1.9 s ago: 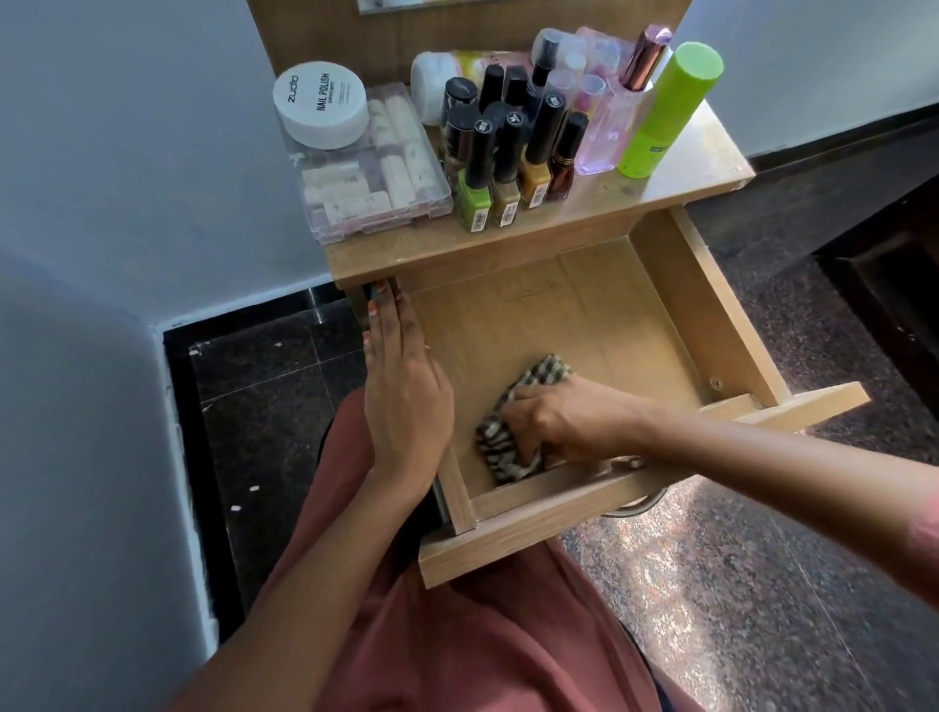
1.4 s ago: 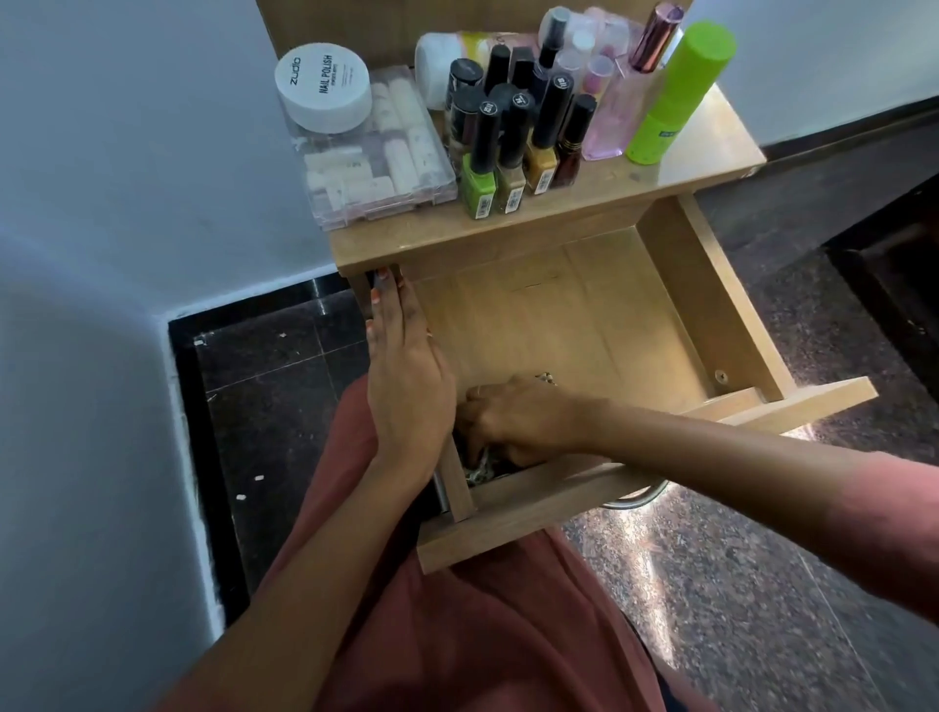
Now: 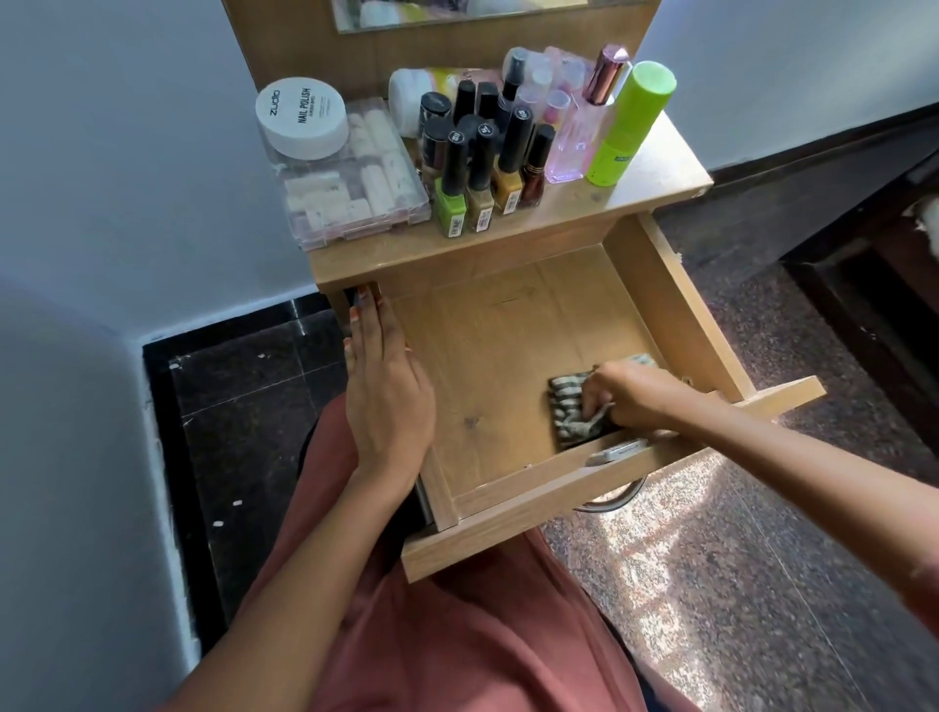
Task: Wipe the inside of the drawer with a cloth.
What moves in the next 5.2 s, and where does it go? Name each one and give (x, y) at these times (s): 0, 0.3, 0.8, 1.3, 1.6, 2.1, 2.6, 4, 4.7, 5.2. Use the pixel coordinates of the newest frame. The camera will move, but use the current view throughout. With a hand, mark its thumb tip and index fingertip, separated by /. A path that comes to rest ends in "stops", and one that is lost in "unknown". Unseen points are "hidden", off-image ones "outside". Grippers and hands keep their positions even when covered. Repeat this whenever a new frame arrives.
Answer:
checkered cloth: (581, 407) (612, 391) (590, 288) (621, 373) (614, 374) (621, 370) (587, 253) (426, 354) (434, 383) (417, 337)
right hand: (605, 408)/(580, 415) (640, 378)/(617, 392) (605, 270)/(587, 246) (631, 339)/(637, 330) (597, 366)/(598, 350) (640, 338)/(637, 326) (590, 260)/(583, 263) (412, 339)/(399, 328) (428, 385)/(400, 366) (404, 328)/(382, 313)

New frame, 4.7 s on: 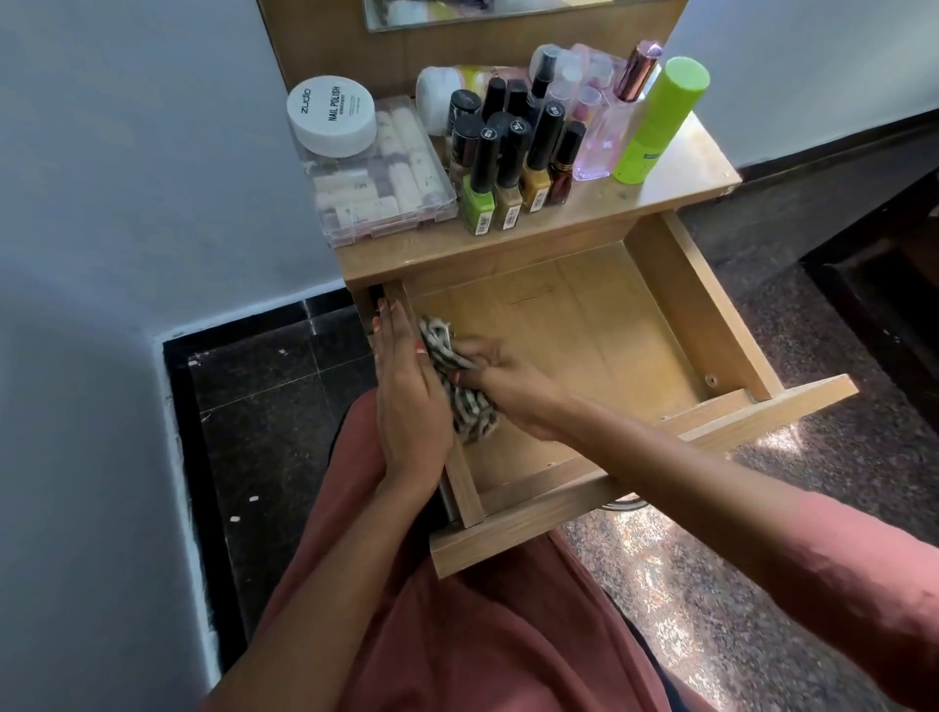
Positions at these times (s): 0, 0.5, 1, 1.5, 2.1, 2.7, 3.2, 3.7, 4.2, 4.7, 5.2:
checkered cloth: (458, 382) (440, 336) (473, 436) (471, 431) (491, 433) (634, 420) (517, 463) (658, 414) (556, 449) (655, 368) (701, 335)
right hand: (452, 384)/(424, 364) (428, 326)/(406, 311) (475, 440)/(446, 396) (463, 429)/(447, 394) (508, 424)/(468, 417) (647, 404)/(623, 414) (539, 451)/(499, 445) (656, 398)/(636, 400) (588, 438)/(542, 434) (656, 350)/(632, 353) (762, 406)/(749, 392)

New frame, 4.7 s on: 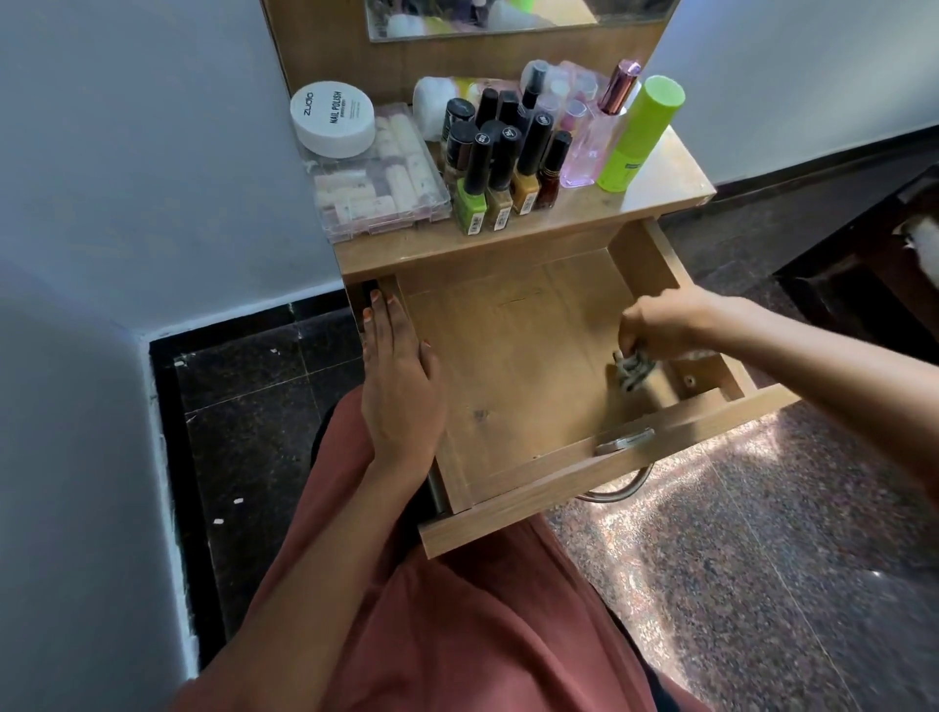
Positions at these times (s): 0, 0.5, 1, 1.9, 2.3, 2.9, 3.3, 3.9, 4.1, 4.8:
checkered cloth: (635, 367) (679, 337) (614, 264) (656, 310) (596, 261) (591, 270) (550, 260) (454, 285) (502, 273) (437, 290)
right hand: (636, 350)/(614, 353) (735, 404)/(723, 391) (615, 256)/(614, 263) (659, 332)/(662, 338) (612, 261)/(605, 250) (612, 275)/(630, 256) (565, 263)/(607, 227) (466, 292)/(479, 257) (519, 273)/(516, 255) (448, 299)/(437, 271)

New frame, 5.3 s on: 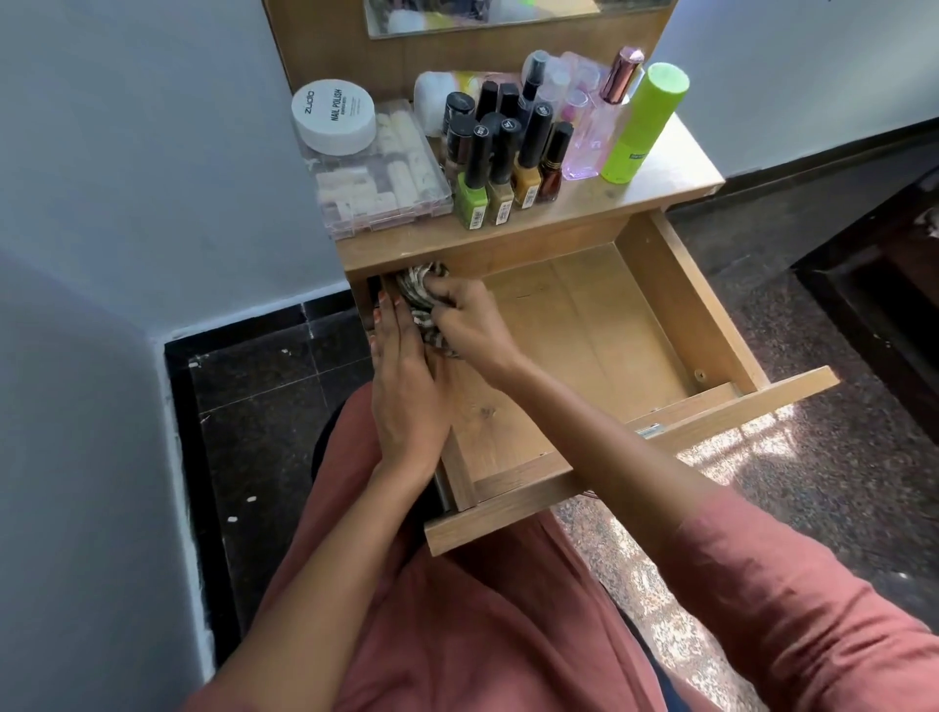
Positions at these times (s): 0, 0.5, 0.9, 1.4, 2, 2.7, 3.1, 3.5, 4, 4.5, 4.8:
checkered cloth: (424, 301) (431, 307) (502, 296) (459, 307) (565, 270) (584, 258) (393, 289) (489, 261) (603, 238) (693, 293) (727, 331)
left hand: (435, 335)/(394, 287) (435, 352)/(401, 302) (433, 363)/(404, 311) (436, 361)/(401, 309) (431, 364)/(400, 307) (432, 362)/(398, 306) (439, 356)/(397, 308) (430, 364)/(396, 307) stops
right hand: (438, 315)/(407, 307) (442, 317)/(423, 302) (520, 284)/(508, 276) (467, 285)/(456, 288) (589, 256)/(586, 248) (568, 249)/(576, 238) (408, 295)/(378, 271) (500, 298)/(487, 269) (614, 245)/(624, 210) (672, 280)/(698, 255) (682, 315)/(730, 299)

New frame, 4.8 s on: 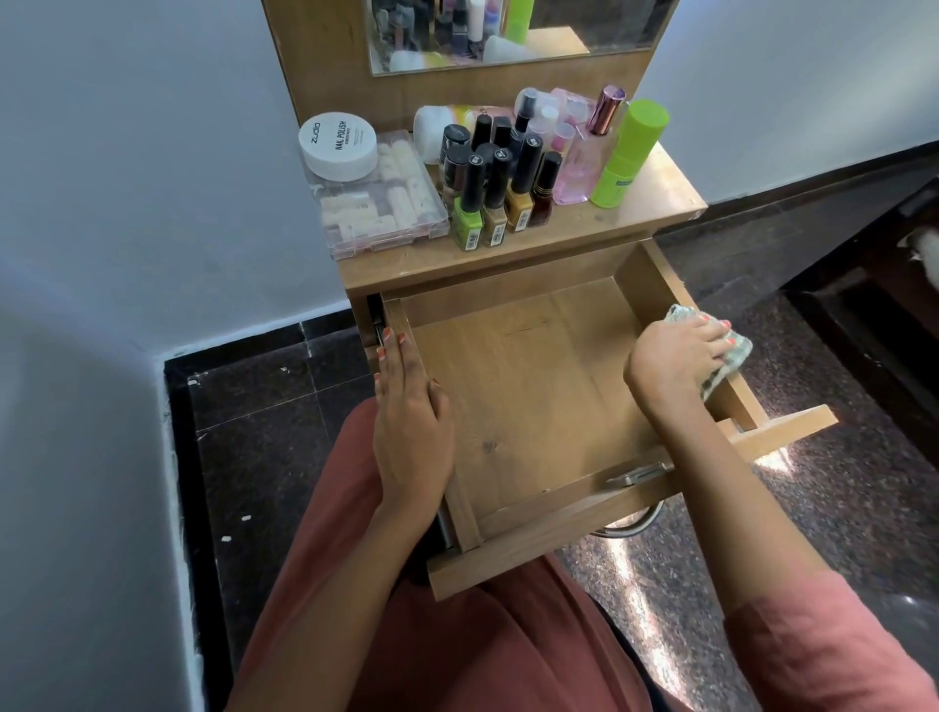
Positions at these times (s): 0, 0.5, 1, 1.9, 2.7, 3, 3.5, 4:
checkered cloth: (716, 349) (730, 360) (728, 398) (710, 431) (626, 458) (487, 511) (497, 510) (477, 499)
left hand: (429, 378)/(399, 325) (429, 379)/(399, 327) (429, 378)/(399, 326) (427, 378)/(394, 325) (427, 380)/(397, 331) (431, 380)/(399, 330) (430, 378)/(394, 327) (392, 380)/(379, 339)
right hand: (672, 333)/(718, 318) (693, 351)/(734, 338) (693, 384)/(724, 381) (710, 422)/(697, 427) (612, 442)/(590, 461) (502, 493)/(465, 498) (516, 489)/(460, 496) (504, 494)/(441, 496)

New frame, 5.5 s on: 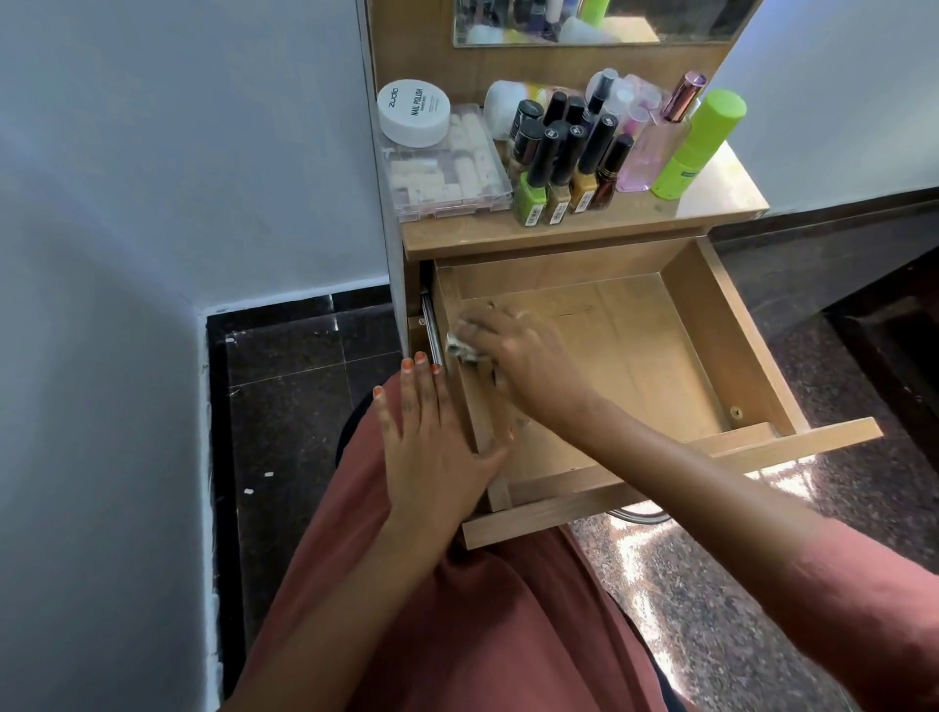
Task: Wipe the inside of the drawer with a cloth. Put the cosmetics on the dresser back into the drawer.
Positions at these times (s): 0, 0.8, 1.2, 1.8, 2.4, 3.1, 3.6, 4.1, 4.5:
checkered cloth: (468, 348) (462, 340) (490, 424) (575, 405) (600, 282) (772, 219) (750, 118) (738, 131) (740, 145)
left hand: (524, 429)/(440, 348) (518, 426)/(434, 347) (507, 409)/(462, 310) (489, 347)/(481, 311) (628, 283)/(635, 278) (812, 250)/(740, 198) (763, 168)/(757, 129) (749, 203)/(730, 144) (753, 243)/(745, 179)
right hand: (495, 364)/(460, 335) (484, 335)/(449, 323) (511, 431)/(471, 421) (577, 384)/(549, 351) (585, 339)/(589, 274) (778, 241)/(777, 198) (751, 146)/(752, 116) (731, 154)/(725, 130) (762, 158)/(758, 143)

